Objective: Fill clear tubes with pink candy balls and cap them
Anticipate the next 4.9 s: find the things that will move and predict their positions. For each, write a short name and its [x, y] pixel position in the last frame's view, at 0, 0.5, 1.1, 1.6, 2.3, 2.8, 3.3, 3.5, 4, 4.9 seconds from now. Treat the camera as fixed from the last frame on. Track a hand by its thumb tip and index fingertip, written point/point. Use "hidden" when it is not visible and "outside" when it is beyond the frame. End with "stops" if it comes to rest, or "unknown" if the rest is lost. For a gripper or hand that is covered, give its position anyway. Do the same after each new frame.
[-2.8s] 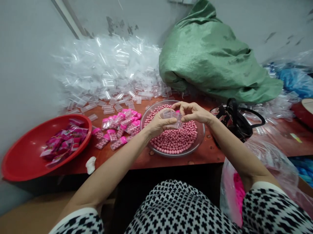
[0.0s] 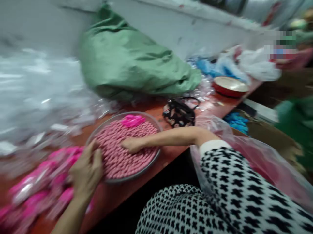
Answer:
clear plastic tube: [124, 148] [114, 149] [115, 142] [118, 145] [117, 145] [109, 149] [111, 149] [111, 150] [108, 153] [113, 153]
pink plastic cap: hidden hidden hidden hidden hidden [136, 122] [132, 122] [125, 129] [121, 146] [117, 148]
left hand: [102, 150]/[101, 140] [116, 156]/[112, 152] [121, 149]/[115, 139] [107, 149]/[111, 141] [118, 149]/[119, 143] [111, 149]/[109, 146] [112, 149]/[116, 145] [110, 149]/[115, 145] [109, 154]/[115, 147] [117, 153]/[121, 146]
right hand: [127, 151]/[127, 152] [112, 156]/[116, 147] [116, 146]/[117, 144] [137, 147]/[139, 150] [123, 147]/[123, 140] [143, 120]/[143, 121] [139, 125]/[139, 123] [132, 134]/[134, 135] [119, 149]/[124, 148] [124, 149]/[112, 149]

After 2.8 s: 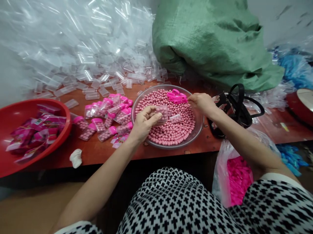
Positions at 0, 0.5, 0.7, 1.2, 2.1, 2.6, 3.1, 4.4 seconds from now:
clear plastic tube: [161, 113] [162, 114] [162, 114] [162, 116] [162, 118] [161, 118] [165, 120] hidden
pink plastic cap: [182, 100] [180, 98] [176, 101] [172, 116] [168, 116] [166, 115] [171, 117] hidden
left hand: [164, 114]/[160, 110] [166, 115]/[165, 112] [165, 114]/[164, 112] [165, 118]/[166, 114] [166, 120]/[169, 116] [164, 118]/[167, 113] [167, 121]/[170, 115] [131, 97]/[128, 92]
right hand: [190, 101]/[188, 102] [185, 104]/[184, 102] [180, 109]/[179, 111] [170, 118]/[170, 119] [173, 120]/[164, 114] [171, 122]/[164, 111] [173, 114]/[167, 116] [177, 121]/[178, 116]

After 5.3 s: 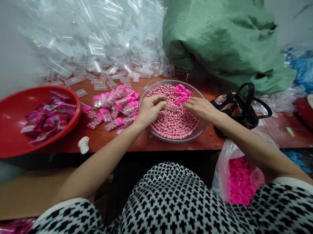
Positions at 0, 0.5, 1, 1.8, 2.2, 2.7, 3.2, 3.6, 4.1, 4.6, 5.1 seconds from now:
clear plastic tube: [184, 107] [177, 107] [180, 110] [177, 110] [178, 109] [178, 116] [169, 106] [174, 110] [168, 112] [169, 116] [169, 117]
pink plastic cap: [181, 100] [181, 100] [181, 100] [181, 100] [181, 100] [181, 100] [180, 99] [181, 99] [174, 107] [174, 111] [176, 116]
left hand: [169, 104]/[169, 101] [174, 110]/[175, 103] [179, 115]/[182, 110] [179, 113]/[178, 109] [180, 114]/[179, 109] [176, 118]/[179, 115] [173, 107]/[171, 106] [175, 112]/[177, 109] [172, 115]/[177, 112] [173, 119]/[174, 123] [176, 117]/[175, 122]
right hand: [184, 110]/[183, 112] [179, 113]/[182, 107] [183, 113]/[179, 110] [183, 111]/[185, 110] [183, 112]/[180, 108] [185, 119]/[189, 118] [184, 98]/[183, 98] [183, 106]/[178, 103] [178, 116]/[174, 112] [177, 119]/[172, 117] [177, 113]/[163, 107]

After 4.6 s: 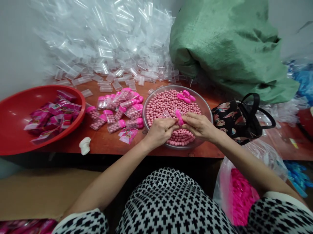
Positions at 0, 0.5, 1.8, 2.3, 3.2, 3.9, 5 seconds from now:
clear plastic tube: [174, 122] [174, 123] [125, 96] [121, 96] hidden hidden hidden
clear plastic tube: hidden hidden [176, 112] [178, 113] [184, 121] [176, 112] [176, 117]
pink plastic cap: [179, 118] [181, 123] [129, 88] [125, 90] hidden hidden hidden
pink plastic cap: hidden hidden [184, 98] [184, 98] [184, 98] [180, 98] [183, 113]
left hand: [177, 125]/[178, 129] [180, 123]/[179, 128] [126, 92]/[125, 90] [147, 98]/[147, 90] [184, 123]/[185, 121] [180, 113]/[178, 108] [179, 117]/[181, 112]
right hand: [182, 126]/[176, 123] [182, 119]/[168, 113] [179, 113]/[179, 109] [177, 117]/[180, 115] [184, 126]/[186, 125] [181, 99]/[180, 97] [183, 116]/[179, 111]

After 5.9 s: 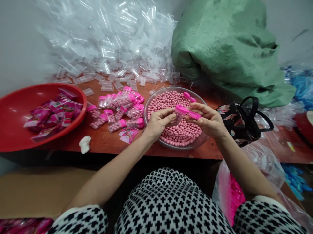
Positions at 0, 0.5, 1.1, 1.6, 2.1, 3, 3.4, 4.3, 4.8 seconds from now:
clear plastic tube: [177, 117] [178, 121] [134, 96] [123, 100] hidden hidden hidden hidden hidden
clear plastic tube: [169, 119] [169, 119] [169, 119] [168, 116] [177, 113] [175, 111] [175, 111] [177, 116] [179, 115]
pink plastic cap: [185, 111] [186, 117] [139, 89] [129, 96] hidden hidden hidden hidden hidden
pink plastic cap: [189, 98] [189, 98] [189, 98] [189, 98] [189, 98] [187, 96] [186, 104] [183, 111] [188, 113]
left hand: [181, 115]/[179, 110] [180, 120]/[183, 116] [135, 92]/[135, 90] [152, 105]/[154, 97] [182, 116]/[179, 110] [179, 112]/[178, 110] [180, 111]/[178, 109] [182, 119]/[182, 117] [183, 117]/[181, 112]
right hand: [198, 118]/[192, 105] [186, 115]/[180, 121] [176, 112]/[178, 111] [167, 118]/[172, 115] [185, 123]/[185, 123] [185, 98]/[185, 97] [187, 103]/[186, 105] [180, 117]/[179, 109] [185, 115]/[183, 113]

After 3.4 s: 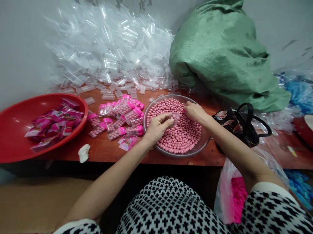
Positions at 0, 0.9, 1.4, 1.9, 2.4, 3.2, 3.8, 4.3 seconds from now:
clear plastic tube: [174, 119] [175, 123] [177, 123] [176, 122] [176, 123] [174, 121] [175, 123] [174, 128]
pink plastic cap: [184, 111] [181, 119] [187, 121] [191, 123] [195, 124] [181, 121] [188, 116] [182, 126]
left hand: [178, 119]/[176, 117] [180, 126]/[181, 124] [181, 125]/[180, 119] [180, 126]/[180, 120] [179, 125]/[179, 119] [179, 121]/[177, 119] [180, 124]/[181, 121] [180, 129]/[183, 126]
right hand: [185, 110]/[185, 112] [178, 125]/[178, 117] [184, 122]/[182, 119] [182, 120]/[182, 121] [189, 115]/[187, 114] [182, 122]/[181, 117] [186, 120]/[182, 113] [185, 127]/[185, 128]

